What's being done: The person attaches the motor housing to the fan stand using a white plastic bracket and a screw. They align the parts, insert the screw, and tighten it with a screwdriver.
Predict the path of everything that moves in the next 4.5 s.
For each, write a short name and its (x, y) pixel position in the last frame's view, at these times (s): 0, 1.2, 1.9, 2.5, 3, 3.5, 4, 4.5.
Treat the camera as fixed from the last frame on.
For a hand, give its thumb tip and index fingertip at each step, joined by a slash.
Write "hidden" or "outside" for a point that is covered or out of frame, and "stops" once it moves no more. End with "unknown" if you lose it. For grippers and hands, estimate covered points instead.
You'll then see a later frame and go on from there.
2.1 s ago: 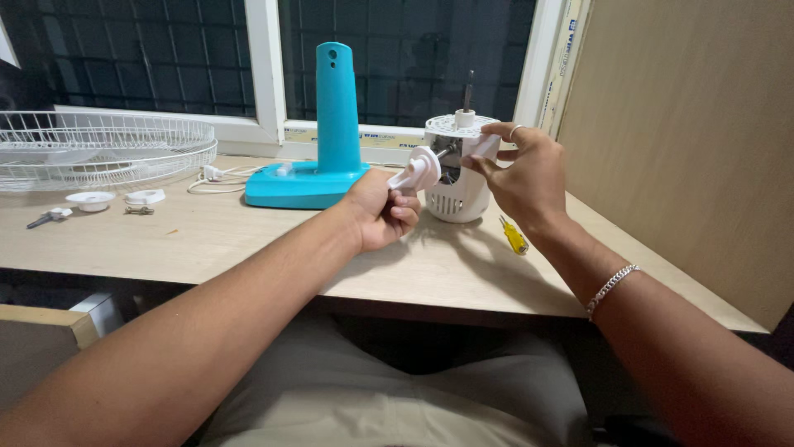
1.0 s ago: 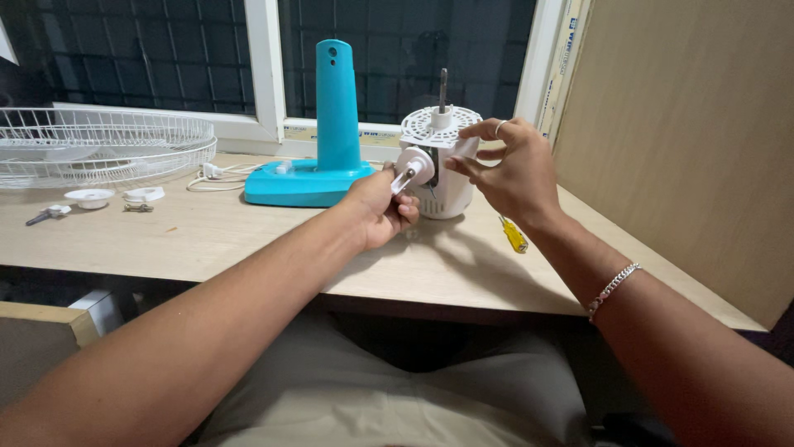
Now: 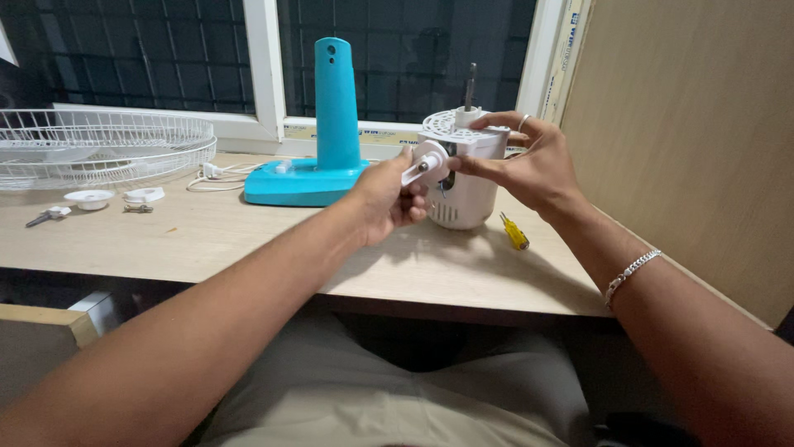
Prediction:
white fan motor housing: (463, 174) (464, 178) (465, 177) (456, 202) (449, 202) (451, 200) (489, 188) (491, 188)
white plastic bracket: (426, 164) (426, 124) (413, 118) (400, 126) (403, 124) (412, 120) (458, 119) (461, 122)
left hand: (405, 147)/(425, 176) (429, 154)/(405, 108) (415, 145)/(400, 125) (397, 142)/(392, 142) (290, 166)/(239, 160) (284, 174)/(239, 172) (282, 172)/(243, 180) (294, 177)/(259, 181)
right hand: (458, 171)/(474, 132) (457, 187)/(489, 132) (467, 176)/(515, 116) (391, 153)/(398, 104) (402, 183)/(400, 95) (429, 159)/(413, 89) (467, 153)/(455, 93) (474, 152)/(458, 98)

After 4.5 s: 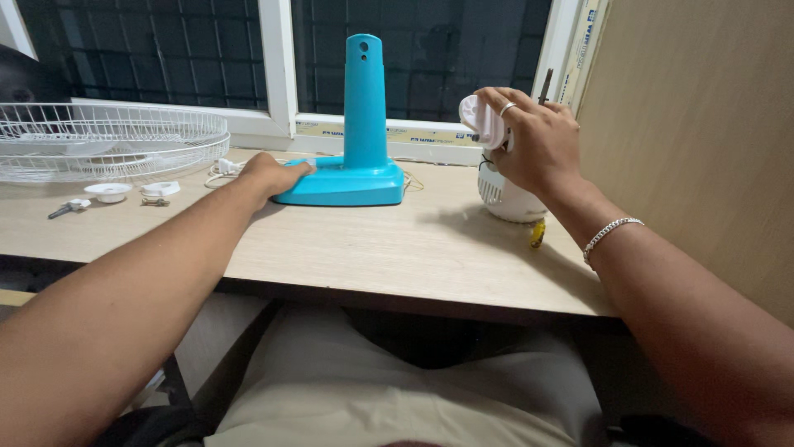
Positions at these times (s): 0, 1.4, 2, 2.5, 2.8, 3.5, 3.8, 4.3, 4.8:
turquoise fan stand: (359, 154) (377, 157) (379, 157) (372, 151) (315, 122) (291, 134) (302, 144) (302, 150) (284, 147)
left hand: (312, 171)/(277, 175) (339, 169)/(286, 174) (336, 168)/(311, 173) (324, 151)/(294, 158) (296, 121)/(236, 78) (278, 141)/(212, 80) (288, 167)/(236, 112) (296, 165)/(226, 134) (399, 179)/(384, 167)

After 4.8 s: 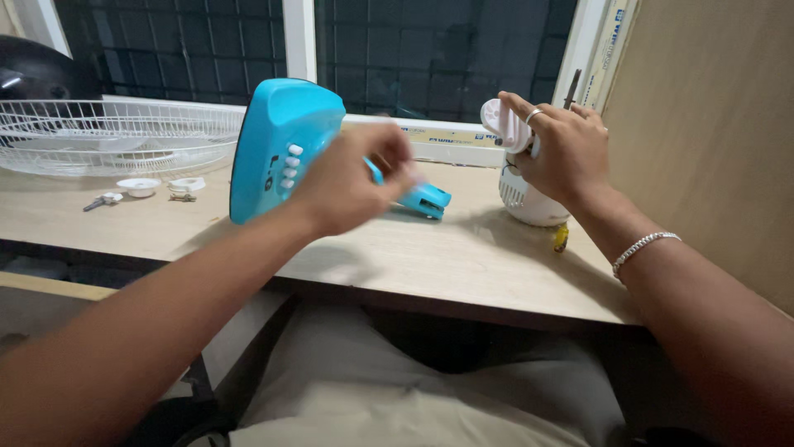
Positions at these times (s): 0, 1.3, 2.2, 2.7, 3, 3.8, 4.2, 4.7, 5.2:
white fan motor housing: (531, 190) (515, 178) (524, 182) (508, 171) (522, 180) (525, 183) (520, 183) (530, 197) (528, 209)
turquoise fan stand: (304, 149) (318, 158) (324, 159) (327, 157) (336, 155) (345, 156) (341, 156) (342, 160) (339, 168)
white plastic bracket: (502, 122) (494, 132) (490, 131) (480, 183) (479, 176) (479, 177) (472, 172) (476, 189) (470, 207)
left hand: (419, 181)/(404, 168) (403, 185)/(410, 213) (425, 160)/(420, 174) (427, 158)/(428, 176) (437, 158)/(445, 175) (436, 152)/(446, 171) (436, 146)/(437, 160) (437, 159)/(435, 174) (435, 172)/(432, 188)
right hand: (516, 153)/(504, 95) (502, 156)/(490, 104) (509, 169)/(496, 109) (484, 165)/(496, 112) (555, 136)/(577, 138) (528, 197)/(540, 165) (518, 177)/(537, 166) (528, 170)/(545, 204) (518, 175)/(538, 211)

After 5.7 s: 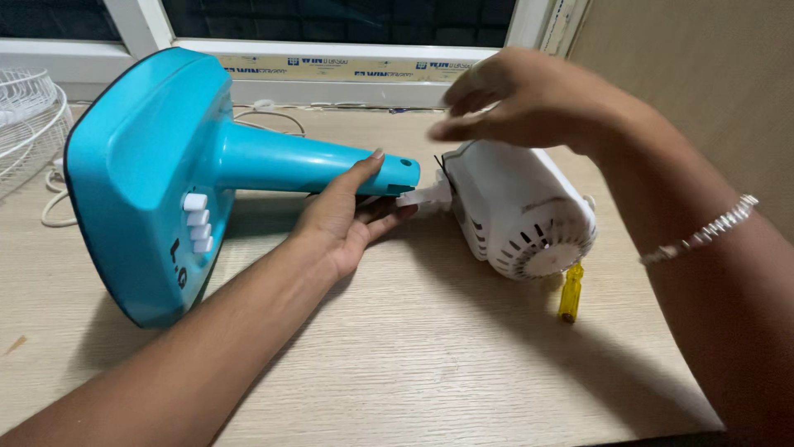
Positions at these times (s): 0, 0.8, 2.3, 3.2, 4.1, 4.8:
white fan motor housing: (519, 209) (534, 217) (535, 224) (536, 222) (540, 208) (537, 207)
white plastic bracket: (426, 196) (445, 184) (452, 188) (454, 185) (457, 155) (445, 161)
left hand: (382, 157)/(377, 166) (373, 151)/(373, 160) (398, 165)/(394, 178) (400, 168)/(398, 178) (390, 157)/(387, 165) (375, 141)/(370, 146)
right hand: (440, 145)/(459, 99) (439, 222)/(457, 164) (449, 221)/(459, 153) (456, 217)/(453, 156) (467, 149)/(464, 122) (440, 140)/(433, 140)

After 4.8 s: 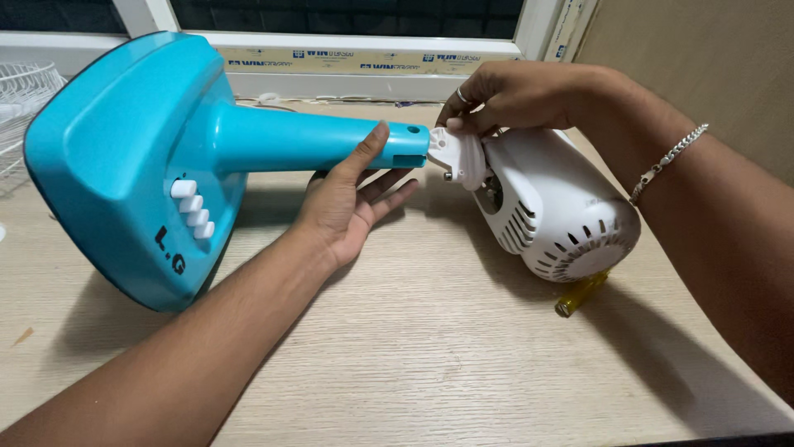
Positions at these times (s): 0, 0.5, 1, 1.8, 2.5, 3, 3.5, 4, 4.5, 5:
white fan motor housing: (556, 205) (558, 207) (560, 210) (559, 210) (565, 216) (563, 219) (567, 220) (558, 223) (552, 227) (572, 217)
turquoise fan stand: (205, 151) (209, 152) (209, 149) (203, 152) (210, 148) (189, 107) (185, 125) (258, 123) (251, 130) (238, 132)
white plastic bracket: (457, 155) (461, 157) (461, 161) (459, 153) (471, 161) (463, 181) (465, 182) (449, 199) (450, 214) (476, 172)
left hand: (383, 133)/(377, 138) (392, 142)/(387, 143) (397, 144)/(389, 146) (390, 137)/(383, 144) (395, 152)/(390, 158) (344, 118)/(343, 153) (276, 141)/(317, 154) (361, 132)/(349, 155) (379, 130)/(373, 150) (375, 127)/(366, 145)
right hand: (453, 132)/(445, 132) (454, 131)/(443, 134) (447, 133)/(444, 135) (452, 161)/(457, 138) (468, 185)/(465, 159) (463, 204)/(461, 161) (469, 212)/(456, 163) (462, 225)/(433, 161) (464, 252)/(441, 195) (470, 214)/(463, 152)

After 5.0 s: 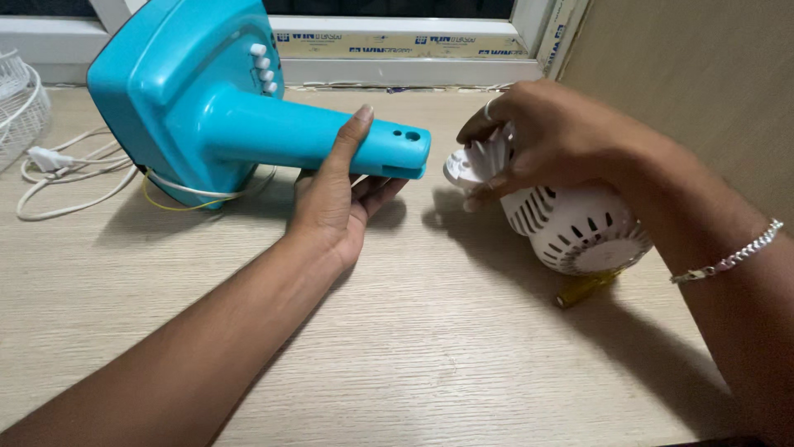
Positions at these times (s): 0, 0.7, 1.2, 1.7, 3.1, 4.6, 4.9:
white fan motor housing: (573, 211) (566, 210) (563, 212) (564, 210) (564, 208) (549, 230) (549, 230)
turquoise fan stand: (221, 122) (243, 138) (257, 146) (260, 144) (255, 145) (205, 162) (205, 162)
white plastic bracket: (474, 164) (477, 163) (483, 166) (483, 166) (487, 161) (450, 193) (450, 193)
left hand: (367, 117)/(358, 135) (409, 150)/(394, 156) (428, 155)/(414, 167) (428, 154)/(432, 169) (433, 157)/(432, 176) outside outside
right hand: (468, 208)/(460, 143) (468, 201)/(475, 143) (465, 216)/(455, 117) (477, 206)/(466, 116) (484, 196)/(469, 103) (60, 360)/(53, 325) (26, 395)/(59, 354)

